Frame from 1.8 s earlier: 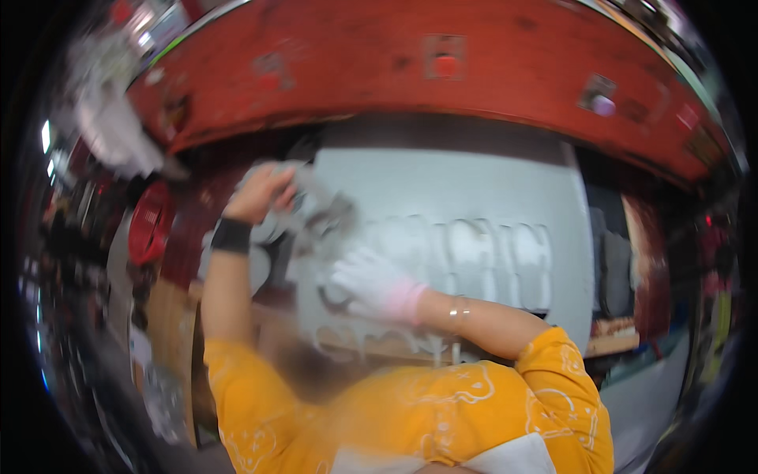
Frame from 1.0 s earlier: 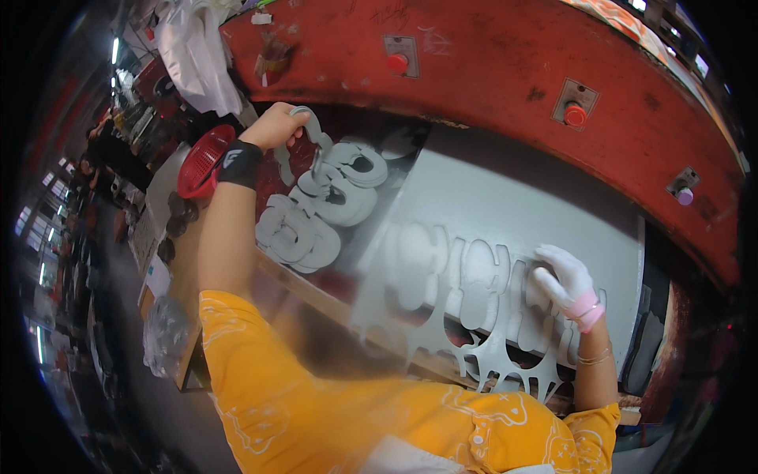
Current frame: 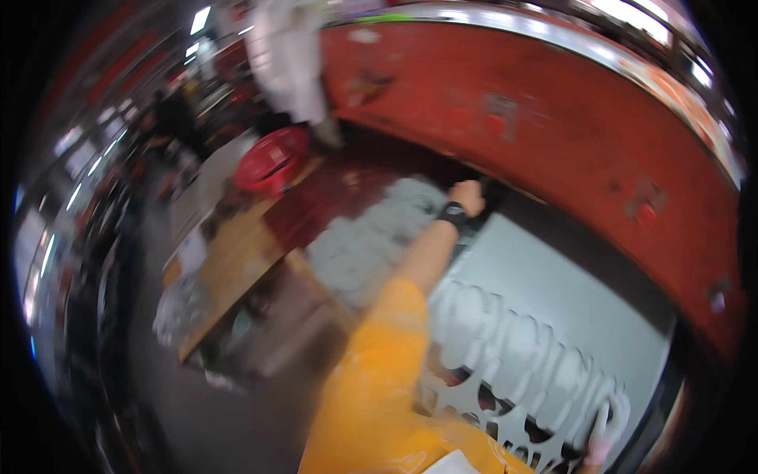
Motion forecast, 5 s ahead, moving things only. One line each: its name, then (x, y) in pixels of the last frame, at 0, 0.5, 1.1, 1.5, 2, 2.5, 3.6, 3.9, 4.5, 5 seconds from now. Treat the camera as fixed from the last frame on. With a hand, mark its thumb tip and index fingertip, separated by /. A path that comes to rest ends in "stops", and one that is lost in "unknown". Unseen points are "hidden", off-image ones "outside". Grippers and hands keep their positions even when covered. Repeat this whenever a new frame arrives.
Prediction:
dark grey cutting die: hidden hidden (676, 358) (678, 353) (679, 356) (661, 264) (617, 232) (587, 203) (577, 195) (576, 195)
large grey material sheet: (545, 326) (545, 326) (545, 326) (545, 326) (545, 326) (613, 252) (607, 245) (610, 244) (611, 241) (606, 247)
bunch of grey U-shaped cutouts: (417, 199) (505, 129) stops
small grey curved cutouts: (610, 401) (610, 343) (694, 354) (691, 364) stops
left hand: (477, 202)/(473, 193) (587, 363)/(608, 317) (539, 181)/(548, 162) (541, 180)/(548, 161) (546, 183)/(552, 164) (560, 212)/(564, 186) (549, 223)/(553, 209) stops
right hand: (605, 408)/(611, 398) (586, 347)/(587, 335) (690, 340)/(703, 344) (662, 352)/(684, 348) (671, 348)/(688, 344) (658, 272)/(670, 254) (604, 223)/(621, 195) (575, 196)/(592, 170) (566, 187)/(584, 164) (564, 184)/(583, 163)

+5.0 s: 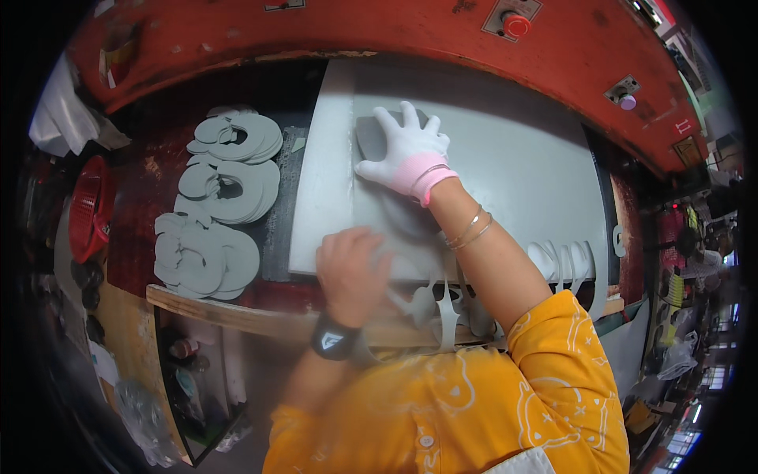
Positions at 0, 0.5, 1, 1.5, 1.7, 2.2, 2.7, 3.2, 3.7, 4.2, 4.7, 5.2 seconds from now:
dark grey cutting die: (397, 172) (398, 175) (403, 179) (403, 179) (403, 179) (403, 179) (403, 179) (403, 179) (426, 247) (513, 246) (501, 238) (510, 189)
large grey material sheet: (468, 201) (471, 196) (464, 197) (473, 232) (461, 239) (477, 230) (477, 230) (477, 230) (477, 230) (477, 230) (477, 230) (487, 230)
sliding press table with wooden rail: (397, 335) (397, 335) (392, 338) (404, 323) (405, 315) (430, 277) (438, 271) (460, 402) (460, 402) (460, 402) (460, 402) (458, 334)
left hand: (385, 255)/(378, 238) (383, 255)/(376, 239) (369, 270)/(364, 258) (418, 310)/(410, 305) (418, 292)/(407, 293) (434, 247)/(424, 249) (437, 250)/(424, 255) (416, 264)/(403, 251) (457, 315)/(375, 260) (452, 322)/(420, 283) (449, 309)/(417, 272) (481, 319)/(471, 318)
right hand: (370, 168)/(384, 115) (368, 176)/(381, 118) (470, 193)/(483, 139) (574, 178)/(597, 162) (620, 131)/(634, 137) (556, 249)/(557, 232) (545, 269)/(548, 244) (439, 233)/(451, 175) (416, 299)/(418, 232) (498, 280)/(500, 228) (482, 271)/(490, 223) (601, 158)/(622, 150)

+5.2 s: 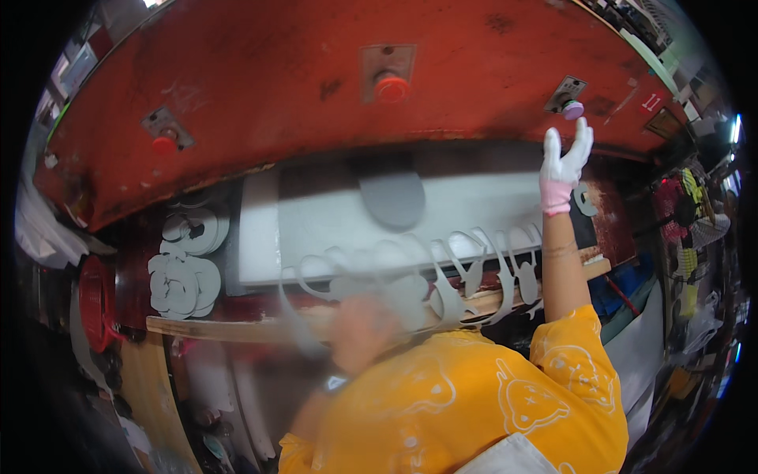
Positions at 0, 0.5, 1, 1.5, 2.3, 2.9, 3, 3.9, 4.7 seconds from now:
dark grey cutting die: (391, 193) (391, 193) (391, 193) (391, 193) (448, 231) (440, 188) stops
large grey material sheet: (409, 219) (420, 208) (420, 208) (419, 227) (408, 264) (402, 226) (403, 224) (400, 213) (400, 213)
sliding press table with wooden rail: (385, 320) (387, 260) (393, 259) (388, 308) (379, 375) (392, 322) (393, 318) (402, 237) (403, 291)
left hand: (390, 312)/(378, 312) (373, 247)/(358, 250) (365, 241)/(352, 249) (366, 296)/(355, 300) unknown
right hand: (549, 130)/(581, 119) (550, 152)/(567, 142) (473, 251)/(488, 223) (423, 222)/(441, 173) (443, 269)/(455, 217) (453, 193)/(468, 165) (463, 180)/(479, 154) (481, 228)/(486, 211) (463, 203)/(482, 165)

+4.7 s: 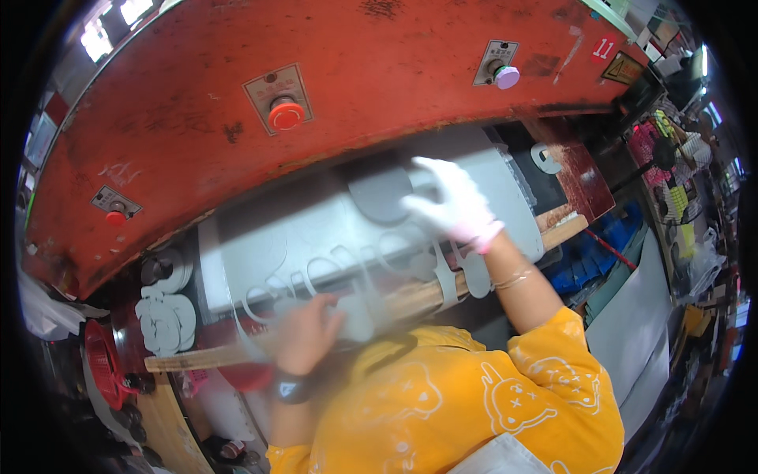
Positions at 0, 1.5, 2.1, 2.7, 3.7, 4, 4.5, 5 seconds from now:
dark grey cutting die: (381, 190) (454, 203) (455, 211) (455, 211) (455, 211) (455, 211) (493, 255) (540, 212)
large grey material sheet: (367, 237) (367, 237) (381, 265) (411, 262) (411, 262) (411, 262) (411, 262) (420, 300)
sliding press table with wooden rail: (373, 308) (384, 373) (404, 360) (417, 297) (433, 326) outside stops
left hand: (338, 312)/(329, 300) (363, 329)/(338, 284) (359, 370)/(354, 372) (395, 307)/(379, 302) (398, 351)/(384, 353) (475, 337)/(453, 298) (499, 365)/(484, 318) (356, 370)/(314, 340)
right hand: (407, 203)/(421, 161) (446, 254)/(451, 210) (470, 216)/(483, 187) (568, 137)/(586, 124) (566, 225)/(565, 224) (513, 281)/(521, 225) (528, 316)/(534, 264) (590, 275)/(567, 218)

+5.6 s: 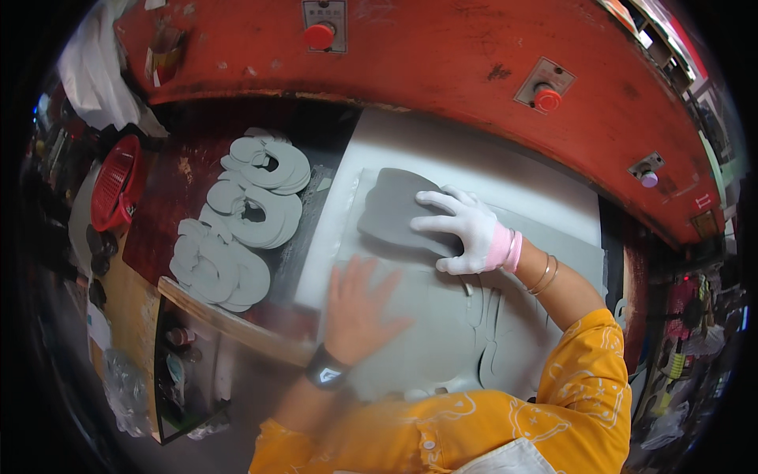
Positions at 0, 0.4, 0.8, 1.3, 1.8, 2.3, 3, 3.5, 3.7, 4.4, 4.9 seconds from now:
dark grey cutting die: (415, 216) (409, 220) (419, 217) (425, 219) (401, 219) (402, 220) hidden hidden hidden (365, 219) (413, 225)
large grey material sheet: (456, 296) (457, 295) (457, 295) (457, 295) (457, 295) (457, 295) (436, 249) (441, 242) (441, 237) (421, 312) (421, 312)
sliding press table with wooden rail: (290, 346) (290, 346) (290, 346) (290, 346) (290, 346) (290, 346) (398, 304) (420, 278) (420, 276) (254, 344) (254, 344)
left hand: (406, 320)/(397, 274) (410, 321)/(400, 274) (416, 320)/(406, 274) (413, 324)/(401, 275) (359, 252)/(347, 198) (357, 251)/(345, 197) (329, 249)/(324, 241) (315, 227)/(302, 208) (315, 224)/(301, 207) (343, 253)/(301, 203) (344, 304)/(314, 255)
right hand: (447, 262)/(417, 227) (440, 262)/(408, 232) (444, 263)/(411, 231) (453, 263)/(437, 209) (464, 264)/(477, 214) (463, 265)/(473, 219) (602, 181)/(621, 181) (566, 282)/(567, 293) (563, 285)/(565, 297) (387, 254)/(386, 198) (432, 260)/(417, 214)

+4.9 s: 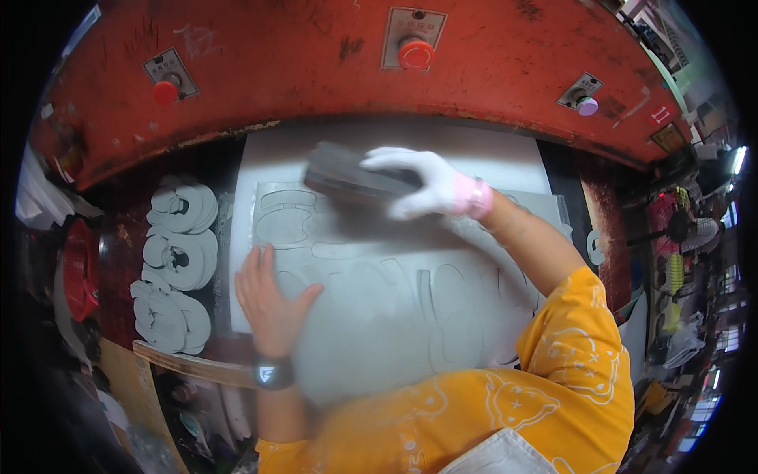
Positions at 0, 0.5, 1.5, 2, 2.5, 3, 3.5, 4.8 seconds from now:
dark grey cutting die: (367, 180) (439, 218) (441, 218) (440, 219) (438, 217) (432, 203) hidden (407, 268)
large grey material sheet: (403, 278) (403, 278) (403, 278) (403, 278) (403, 278) (410, 269) (420, 288) (420, 288)
sliding press table with wooden rail: (237, 373) (237, 373) (237, 373) (237, 373) (237, 373) (397, 355) (413, 348) (405, 404)
left hand: (314, 289)/(265, 245) (315, 287)/(271, 247) (375, 269)/(374, 234) (379, 271)/(381, 247) (372, 271)/(372, 245) (387, 345)/(376, 346) (380, 320)/(364, 321) (370, 328)/(341, 282)
right hand: (396, 219)/(366, 167) (463, 257)/(439, 222) (479, 262)/(484, 202) (475, 264)/(483, 206) (478, 260)/(488, 197) (625, 151)/(653, 150) (581, 233)/(581, 224) (428, 311)/(410, 255)

